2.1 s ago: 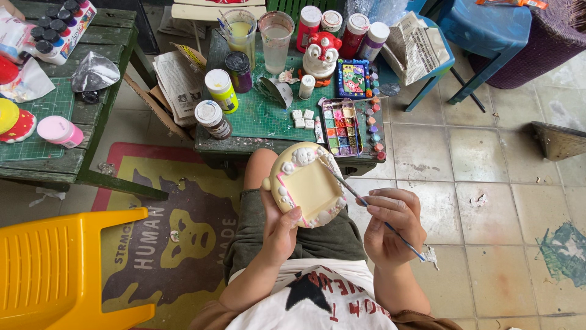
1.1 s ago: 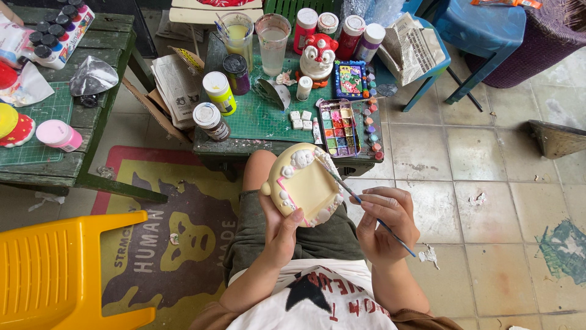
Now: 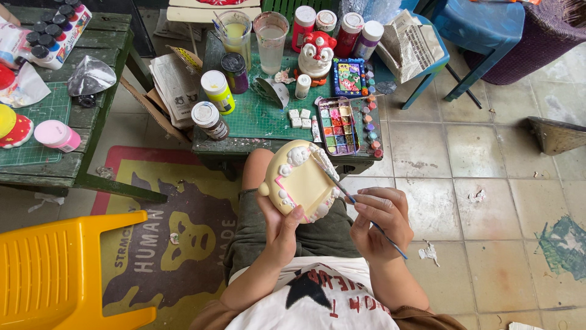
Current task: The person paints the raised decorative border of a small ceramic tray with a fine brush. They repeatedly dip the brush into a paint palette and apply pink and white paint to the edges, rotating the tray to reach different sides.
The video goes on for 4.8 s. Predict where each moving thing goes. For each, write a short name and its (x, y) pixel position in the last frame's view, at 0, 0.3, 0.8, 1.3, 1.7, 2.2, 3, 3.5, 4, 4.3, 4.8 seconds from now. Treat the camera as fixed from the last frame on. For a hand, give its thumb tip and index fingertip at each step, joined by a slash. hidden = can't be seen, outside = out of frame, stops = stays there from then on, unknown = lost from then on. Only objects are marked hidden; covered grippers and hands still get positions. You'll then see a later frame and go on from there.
cream ceramic tray with decorated border: (302, 182) (303, 181) (304, 181) (302, 181) (306, 178) (304, 169) (309, 139) (318, 152) (326, 156) (319, 161) (300, 148)
fine blue-handled paintbrush: (361, 208) (361, 207) (362, 207) (359, 210) (383, 200) (398, 167) (355, 173) (360, 176) (376, 159) (368, 154) (409, 195)
left hand: (297, 208)/(277, 182) (298, 207)/(278, 181) (299, 206)/(278, 181) (298, 206)/(277, 178) (294, 200)/(280, 169) (272, 177)/(278, 152) (274, 168)/(286, 139) (282, 183)/(300, 153) (270, 167)/(304, 156) (280, 163)/(298, 152) (267, 164)/(285, 148)
right hand: (360, 203)/(360, 206) (361, 202)/(363, 204) (364, 203)/(365, 207) (359, 205)/(359, 208) (393, 211)/(393, 203) (402, 179)/(402, 171) (344, 186)/(351, 186) (346, 178)/(356, 186) (363, 166)/(378, 175) (355, 160)/(370, 166) (414, 211)/(425, 195)

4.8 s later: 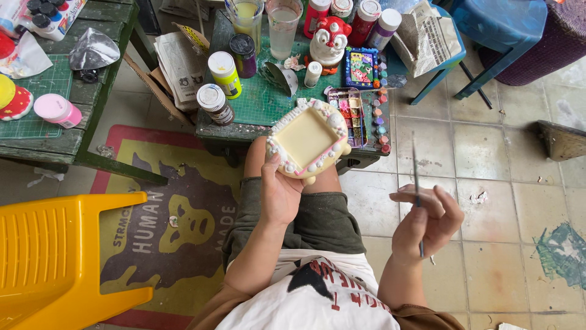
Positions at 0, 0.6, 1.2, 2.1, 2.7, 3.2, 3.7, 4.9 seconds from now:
cream ceramic tray with decorated border: (308, 139) (283, 139) (276, 147) (277, 136) (267, 136) (272, 134) (286, 135) (280, 141)
fine blue-handled paintbrush: (418, 194) (416, 154) (373, 118) (401, 144) (378, 118) (373, 119) (386, 213) (369, 217)
left hand: (272, 154)/(292, 138) (258, 156)/(269, 138) (252, 161)/(262, 146) (251, 154)/(263, 136) (240, 159)/(252, 136) (243, 159)/(256, 138) (256, 167)/(265, 139) (267, 187)/(253, 152)
right hand: (422, 210)/(434, 195) (424, 157)/(422, 155) (370, 116)/(371, 113) (412, 147)/(410, 145) (378, 111)/(377, 111) (375, 114)/(373, 110) (390, 214)/(396, 210) (368, 212)/(378, 210)

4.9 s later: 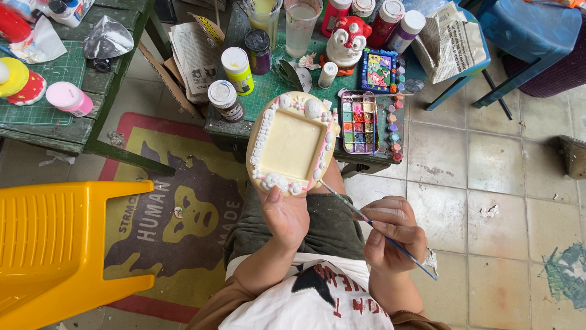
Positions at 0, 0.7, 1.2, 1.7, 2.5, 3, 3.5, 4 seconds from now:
fine blue-handled paintbrush: (378, 230) (379, 235) (381, 238) (378, 236) (360, 243) (358, 246) (369, 236) (369, 237)
left hand: (275, 191)/(263, 153) (275, 197)/(263, 159) (270, 192)/(263, 156) (266, 189)/(266, 152) (263, 183)/(272, 149) stops
right hand: (377, 225)/(388, 224) (375, 230)/(388, 229) (375, 238)/(386, 235) (372, 235)/(384, 234) (357, 240)/(369, 238) (359, 240)/(372, 240) (364, 233)/(375, 234) (368, 233)/(379, 232)

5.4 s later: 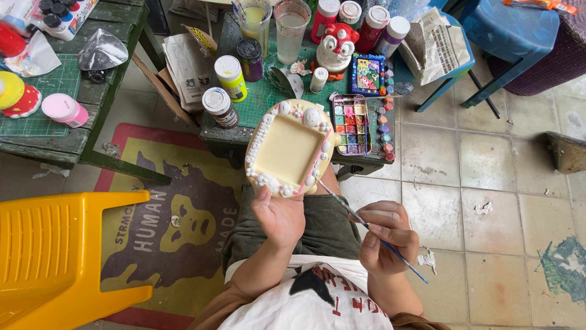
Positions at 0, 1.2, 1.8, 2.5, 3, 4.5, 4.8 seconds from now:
cream ceramic tray with decorated border: (289, 148) (274, 143) (265, 147) (264, 146) (267, 146) (297, 162) (301, 162)
fine blue-handled paintbrush: (371, 230) (417, 157) (375, 140) (376, 136) (373, 134) (407, 227) (404, 230)
left hand: (263, 191)/(262, 157) (249, 170)/(254, 144) (242, 172)/(244, 148) (242, 171)/(247, 147) (244, 172)/(246, 147) (260, 201)/(265, 159) (262, 198)/(270, 159)
right hand: (369, 227)/(381, 226) (428, 164)/(427, 163) (375, 135)/(376, 135) (377, 139)/(378, 137) (373, 132)/(373, 131) (423, 233)/(426, 228) (417, 239)/(420, 232)

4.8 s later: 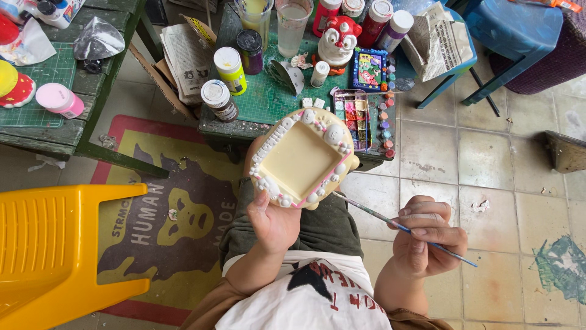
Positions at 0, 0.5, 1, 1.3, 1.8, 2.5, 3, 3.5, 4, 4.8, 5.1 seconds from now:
fine blue-handled paintbrush: (405, 229) (400, 231) (402, 233) (398, 232) (396, 232) (392, 233) (392, 232) (397, 229) (387, 236) (391, 231) (386, 236)
right hand: (418, 238)/(421, 232) (411, 241)/(415, 232) (412, 242)/(415, 234) (404, 236)/(408, 229) (405, 238)/(409, 232) (395, 241)/(399, 234) (396, 239)/(399, 232) (404, 232)/(408, 228) (393, 243)/(397, 238) (395, 238)/(399, 231) (391, 241)/(395, 236)

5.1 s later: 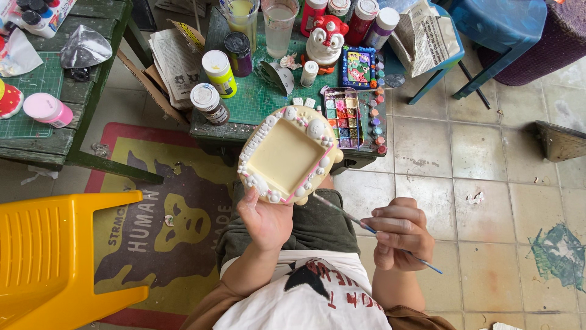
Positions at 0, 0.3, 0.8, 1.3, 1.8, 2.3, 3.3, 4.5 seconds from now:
fine blue-handled paintbrush: (377, 233) (378, 229) (383, 225) (380, 224) (380, 227) (385, 230) (390, 227) (388, 222)
left hand: (249, 191)/(259, 155) (250, 189)/(259, 153) (249, 189)/(259, 154) (249, 188)/(262, 154) (257, 196)/(258, 156) stops
right hand: (382, 238)/(386, 233) (385, 235)/(386, 231) (389, 231)/(391, 228) (385, 228)/(387, 225) (382, 224)/(387, 225) (383, 231)/(389, 229) (397, 233)/(399, 227) (391, 217)/(395, 218)

